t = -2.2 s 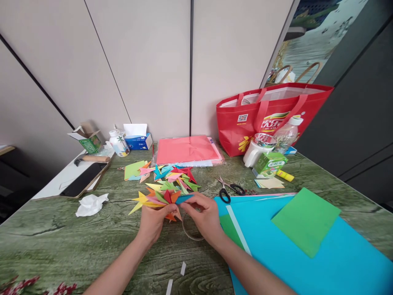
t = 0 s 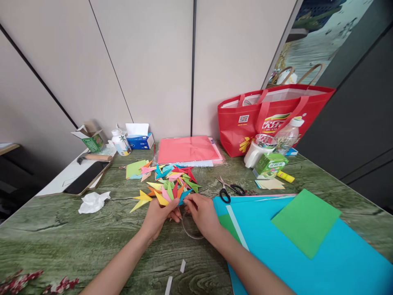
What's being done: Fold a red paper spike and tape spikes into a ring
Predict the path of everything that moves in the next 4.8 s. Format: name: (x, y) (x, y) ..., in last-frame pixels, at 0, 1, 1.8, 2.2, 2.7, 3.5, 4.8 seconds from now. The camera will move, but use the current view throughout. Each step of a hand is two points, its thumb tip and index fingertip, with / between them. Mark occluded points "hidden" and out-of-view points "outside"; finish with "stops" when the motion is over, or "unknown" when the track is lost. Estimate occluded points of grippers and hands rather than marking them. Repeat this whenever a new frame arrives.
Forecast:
multicolored paper spike ring: (161, 196) (161, 196) (161, 195) (160, 193) (160, 193) (152, 185) (155, 189)
peach paper spike: (177, 212) (177, 212) (177, 212) (177, 212) (177, 212) (175, 206) (180, 197)
small white tape backing strip: hidden hidden hidden hidden (181, 200) (186, 247) (186, 247)
left hand: (181, 200)/(179, 207) (181, 200)/(178, 207) (178, 198)/(176, 204) (174, 195)/(172, 201) (174, 196)/(173, 201) (162, 188)/(162, 192) (170, 193)/(168, 193)
right hand: (187, 201)/(183, 205) (188, 200)/(186, 203) (188, 198)/(187, 202) (184, 198)/(185, 203) (183, 198)/(185, 205) (174, 218)/(176, 220) (185, 200)/(183, 195)

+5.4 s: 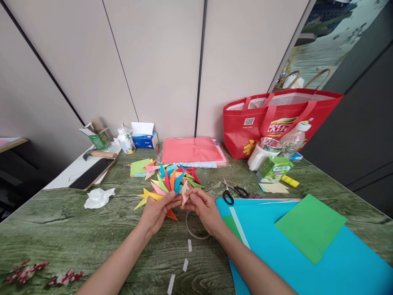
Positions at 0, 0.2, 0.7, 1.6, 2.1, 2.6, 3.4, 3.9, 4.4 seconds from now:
left hand: (177, 193)/(176, 191) (178, 194)/(178, 189) (180, 196)/(180, 192) (181, 197)/(179, 195) (183, 198)/(182, 197) stops

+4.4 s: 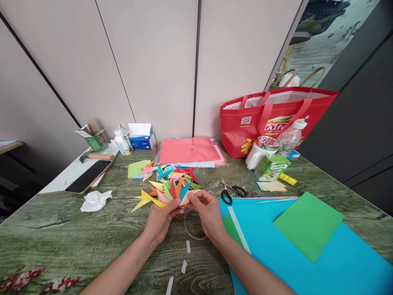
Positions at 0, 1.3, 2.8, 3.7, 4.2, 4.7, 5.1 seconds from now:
left hand: (182, 199)/(180, 196) (182, 201)/(181, 201) (185, 203)/(182, 209) (187, 204)/(187, 205) (183, 202)/(182, 204) (182, 202)/(182, 205) (183, 203)/(182, 211)
right hand: (189, 194)/(190, 200) (184, 200)/(189, 198) (186, 199)/(190, 205) (184, 201)/(191, 206) (188, 197)/(189, 201) (188, 198)/(189, 202) (185, 201)/(189, 207)

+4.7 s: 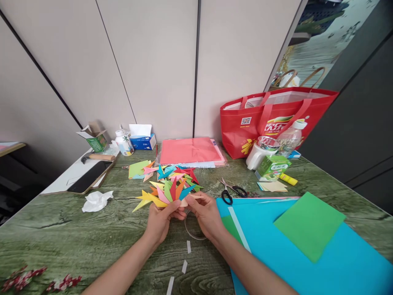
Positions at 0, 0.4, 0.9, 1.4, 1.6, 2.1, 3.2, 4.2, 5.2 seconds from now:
multicolored paper spike ring: (166, 194) (166, 195) (168, 197) (169, 199) (169, 198) (166, 194) (157, 184) (161, 191) (162, 190)
thin roll of double-sided tape: (196, 225) (196, 225) (196, 225) (196, 225) (196, 225) (196, 225) (182, 208) (182, 226) (177, 209)
peach paper spike: (192, 198) (195, 201) (198, 200) (200, 203) (198, 200) (190, 195) (175, 179) (182, 187) (183, 187)
left hand: (182, 202)/(182, 205) (183, 203)/(182, 211) (187, 205)/(186, 210) (189, 208)/(187, 212) (187, 205)/(185, 210) (182, 200)/(182, 199) (169, 189)/(169, 190) (173, 196)/(167, 220) (178, 196)/(177, 197)
right hand: (188, 198)/(189, 201) (185, 201)/(190, 207) (184, 200)/(192, 207) (184, 202)/(191, 208) (184, 202)/(192, 206) (186, 199)/(186, 199) (189, 199)/(191, 197) (174, 218)/(172, 229) (176, 214)/(184, 196)

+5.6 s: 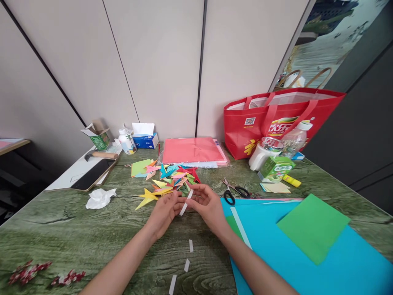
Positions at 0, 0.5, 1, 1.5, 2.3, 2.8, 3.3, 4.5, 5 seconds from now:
thin roll of double-sided tape: (187, 202) (187, 193) (186, 200) (185, 201) (181, 198) (185, 197) (184, 197) (189, 202) (195, 196)
black-handled scissors: (232, 191) (233, 188) (216, 180) (206, 192) (205, 214) (207, 216) (207, 216) (203, 201) (210, 193)
left hand: (181, 193)/(182, 195) (188, 204)/(183, 182) (187, 205)/(184, 182) (188, 205)/(180, 195) (187, 205)/(175, 201) (188, 209)/(180, 207) (188, 207)/(180, 205) (188, 202)/(186, 188) (192, 208)/(190, 187)
right hand: (187, 200)/(192, 188) (231, 190)/(228, 184) (217, 180)/(216, 171) (210, 190)/(198, 182) (209, 205)/(196, 219) (208, 206)/(198, 219) (202, 209)/(198, 217) (192, 201)/(196, 198) (200, 188)/(203, 188)

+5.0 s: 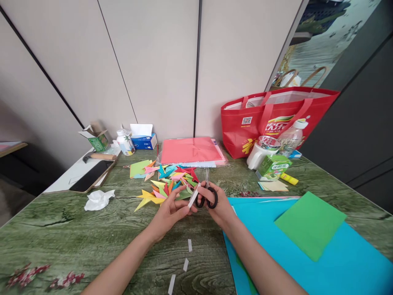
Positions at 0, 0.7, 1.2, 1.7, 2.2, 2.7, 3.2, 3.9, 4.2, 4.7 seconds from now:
multicolored paper spike ring: (157, 192) (157, 192) (157, 192) (157, 192) (157, 192) (157, 192) (157, 192) (157, 192) (164, 192) (165, 193)
thin roll of double-sided tape: (193, 196) (185, 186) (186, 188) (188, 189) (198, 212) (203, 217) (201, 214) stops
black-handled scissors: (207, 193) (198, 215) (200, 214) (201, 218) (221, 186) (228, 187) stops
left hand: (190, 208)/(188, 187) (179, 196)/(174, 178) (182, 199)/(174, 178) (183, 201)/(174, 178) (175, 196)/(182, 182) (178, 194)/(188, 189) (168, 187)/(180, 186) (167, 189)/(178, 181) (147, 182)/(153, 184) (154, 184)/(153, 185)
right hand: (198, 188)/(201, 188) (197, 218)/(189, 222) (196, 214)/(196, 220) (208, 230)/(192, 221) (218, 191)/(222, 177) (199, 190)/(197, 190) (195, 198)/(197, 197) (192, 194)/(193, 197) (188, 195)/(187, 185) (180, 193)/(184, 185)

